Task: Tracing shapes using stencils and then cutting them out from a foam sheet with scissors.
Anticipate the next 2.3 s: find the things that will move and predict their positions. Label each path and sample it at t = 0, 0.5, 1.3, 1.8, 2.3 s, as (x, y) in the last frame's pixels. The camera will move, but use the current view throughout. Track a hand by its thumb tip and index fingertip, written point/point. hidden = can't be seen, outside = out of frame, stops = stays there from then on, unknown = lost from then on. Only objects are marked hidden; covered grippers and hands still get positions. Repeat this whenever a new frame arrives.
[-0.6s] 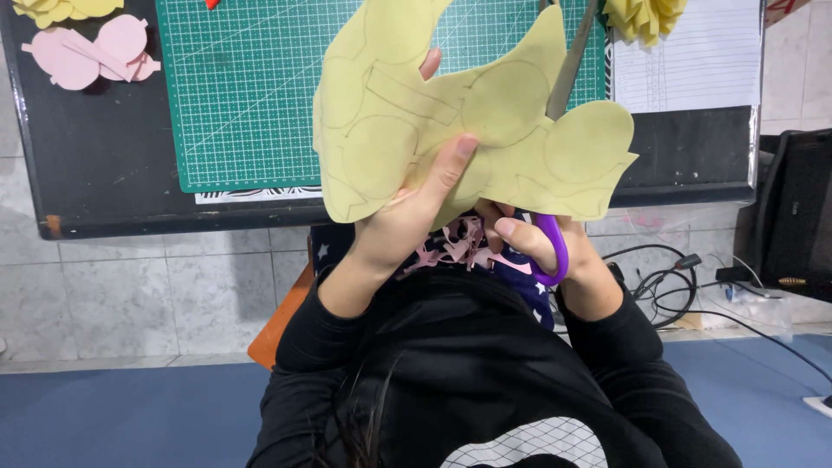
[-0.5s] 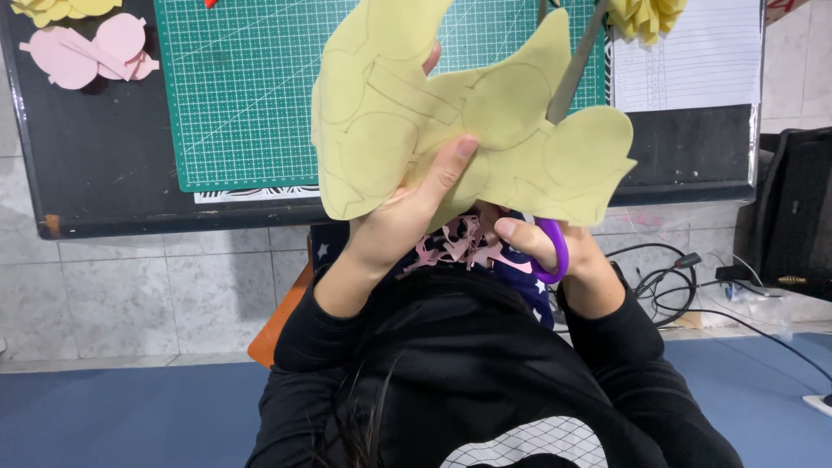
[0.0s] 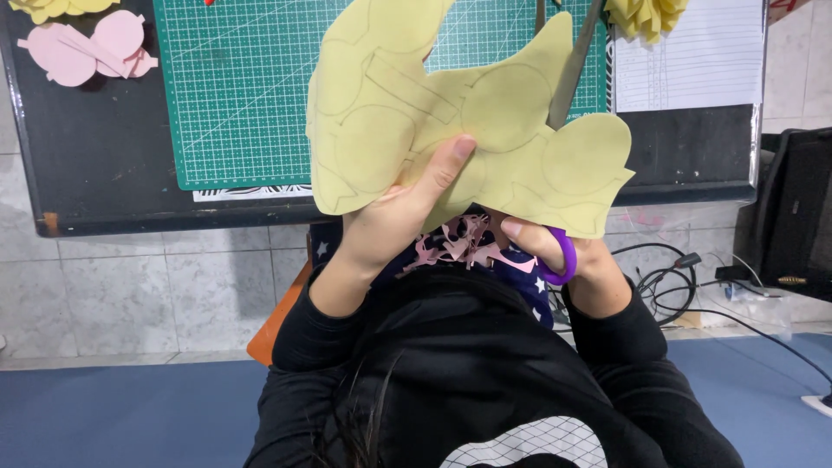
purple-handled scissors: (553, 143) (552, 150) (553, 154) (551, 161) (545, 168)
right hand: (515, 231)/(505, 195) (509, 236)/(503, 233) (517, 241)/(512, 209) (524, 245)/(519, 218) (521, 242)/(520, 221)

